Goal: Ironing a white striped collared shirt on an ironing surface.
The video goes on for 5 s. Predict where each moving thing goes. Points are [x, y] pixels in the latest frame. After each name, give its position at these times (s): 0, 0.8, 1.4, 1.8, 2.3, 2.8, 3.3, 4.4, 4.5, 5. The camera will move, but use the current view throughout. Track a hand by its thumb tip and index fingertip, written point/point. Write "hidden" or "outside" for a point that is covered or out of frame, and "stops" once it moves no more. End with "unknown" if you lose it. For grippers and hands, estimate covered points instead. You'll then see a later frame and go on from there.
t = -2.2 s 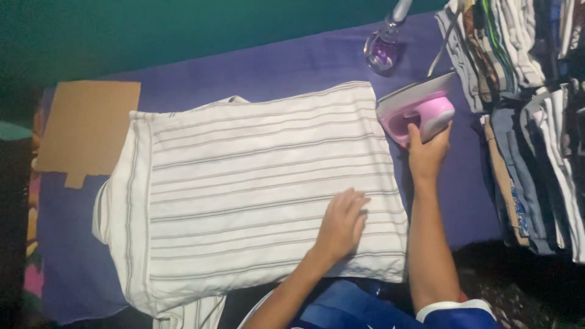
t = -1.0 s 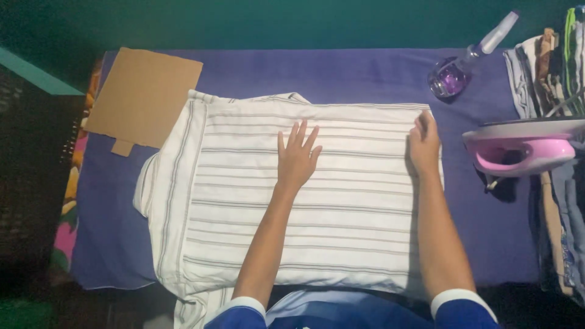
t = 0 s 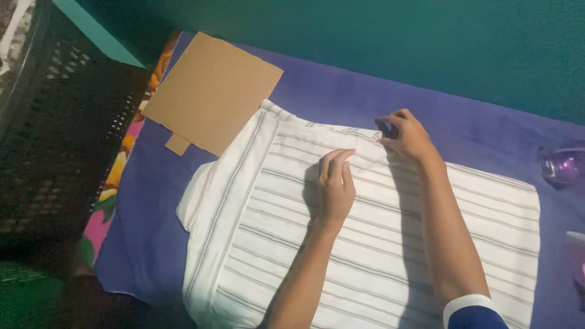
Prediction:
white striped collared shirt: [352, 233] [338, 221] [349, 238] [357, 237] [354, 240] [355, 244] [355, 244] [362, 257] [366, 263] [368, 282]
left hand: [345, 160]/[354, 148] [344, 158]/[326, 128] [324, 156]/[313, 129] [329, 159]/[325, 132] [334, 164]/[329, 140] [356, 178]/[358, 157] [360, 172]/[358, 152] [182, 320]/[184, 328] [178, 323]/outside outside
right hand: [383, 146]/[380, 123] [399, 75]/[419, 51] [429, 167]/[432, 155] [473, 171]/[493, 167] [471, 166]/[496, 159] [411, 194]/[424, 173] outside/[485, 309] outside outside outside

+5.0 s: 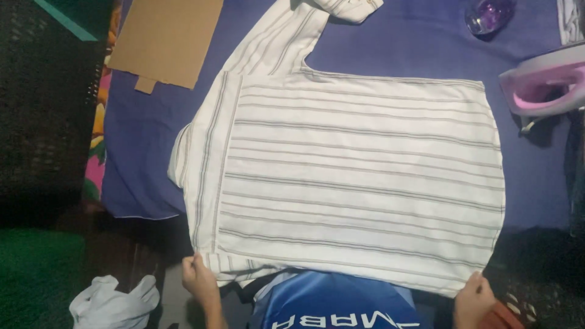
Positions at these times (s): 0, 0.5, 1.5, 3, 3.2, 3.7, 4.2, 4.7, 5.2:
white striped collared shirt: [346, 178] [345, 184] [328, 166] [340, 158] [338, 159] [347, 155] [326, 159] [321, 162] [322, 162]
left hand: [195, 259]/[202, 264] [303, 150]/[302, 135] [413, 145]/[405, 146] [493, 137]/[527, 127] [495, 166]/[509, 169] [516, 165]/[537, 157] [381, 104]/[390, 85] [373, 110]/[377, 95] [372, 110]/[378, 95]
right hand: [477, 277]/[473, 280] [417, 150]/[424, 132] [398, 183]/[398, 169] [479, 212]/[488, 211] [482, 212]/[486, 211] [493, 210]/[503, 198] [492, 177]/[495, 170] [429, 106]/[435, 92] [482, 106]/[489, 103]

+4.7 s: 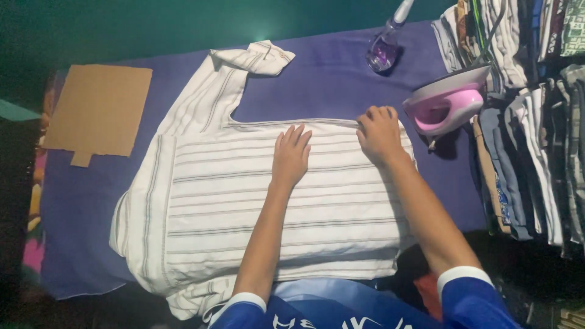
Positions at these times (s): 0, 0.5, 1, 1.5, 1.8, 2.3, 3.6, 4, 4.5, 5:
pink and white iron: [445, 103] [445, 103] [445, 103] [445, 103] [445, 103] [445, 103] [365, 141] [330, 140] [262, 156] [228, 152]
left hand: [310, 146]/[311, 132] [310, 147]/[312, 132] [309, 146]/[311, 132] [302, 165]/[309, 152] [312, 199]/[303, 178] [323, 191]/[316, 167] [197, 175]/[187, 160] [200, 170]/[185, 158] [159, 148]/[147, 143] [152, 143]/[147, 145]
right hand: [358, 134]/[360, 122] [397, 129]/[402, 125] [396, 123]/[408, 111] [318, 182]/[321, 154] [338, 188]/[342, 164] [345, 177]/[350, 153] [364, 146]/[360, 122] [322, 139]/[311, 119] [249, 150]/[241, 134] [212, 152]/[203, 133]

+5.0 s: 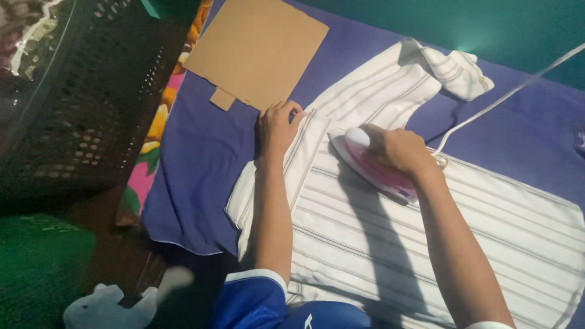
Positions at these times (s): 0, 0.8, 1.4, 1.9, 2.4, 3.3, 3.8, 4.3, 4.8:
pink and white iron: [377, 163] [367, 180] [354, 174] [437, 202] [390, 197] [368, 166] [374, 175] [371, 170] [373, 188]
right hand: [367, 157]/[363, 132] [364, 176]/[371, 155] [342, 162]/[341, 137] [417, 183]/[416, 153] [368, 177]/[371, 151] [361, 158]/[358, 131] [359, 159]/[364, 135] [355, 153]/[359, 131] [360, 179]/[358, 152]

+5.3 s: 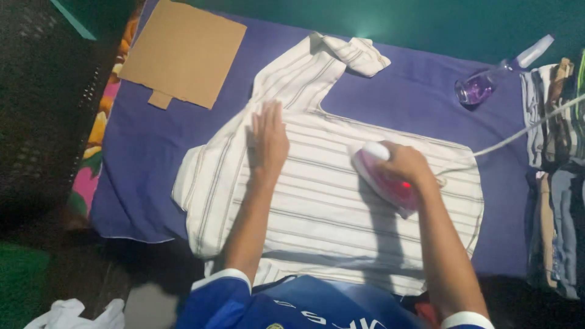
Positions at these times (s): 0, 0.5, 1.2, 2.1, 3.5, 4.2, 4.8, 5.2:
pink and white iron: [388, 177] [416, 173] [415, 187] [479, 214] [300, 182] [427, 212] [506, 232] [414, 203]
left hand: [282, 121]/[277, 100] [314, 143]/[303, 122] [351, 157]/[345, 137] [344, 153]/[350, 151] [226, 199]/[224, 180] [305, 192]/[296, 167] [362, 200]/[358, 173] [352, 195]/[347, 168]
right hand: [375, 163]/[379, 144] [404, 162]/[411, 142] [406, 177]/[409, 158] [467, 209]/[468, 187] [284, 175]/[284, 156] [416, 208]/[423, 186] [503, 215]/[522, 203] [408, 197]/[412, 173]

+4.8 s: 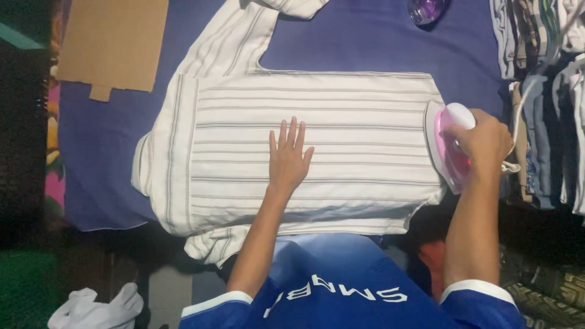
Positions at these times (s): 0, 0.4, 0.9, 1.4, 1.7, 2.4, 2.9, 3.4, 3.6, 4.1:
pink and white iron: [454, 146] [358, 138] [419, 119] [455, 134] [428, 139] [418, 104] [363, 100] [264, 93] [239, 93] [251, 110]
left hand: [312, 147]/[301, 122] [291, 143]/[285, 118] [326, 130]/[319, 104] [327, 124]/[315, 101] [321, 117]/[313, 98] [300, 104]/[302, 107] [235, 106]/[231, 97] [174, 131]/[165, 113] [171, 131]/[169, 115] [167, 133]/[164, 114]
right hand: [448, 131]/[466, 114] [350, 133]/[350, 109] [417, 104]/[424, 79] [456, 114]/[468, 91] [418, 127]/[413, 101] [415, 83]/[422, 62] [349, 89]/[341, 63] [250, 83]/[231, 64] [224, 78]/[204, 61] [241, 98]/[217, 89]

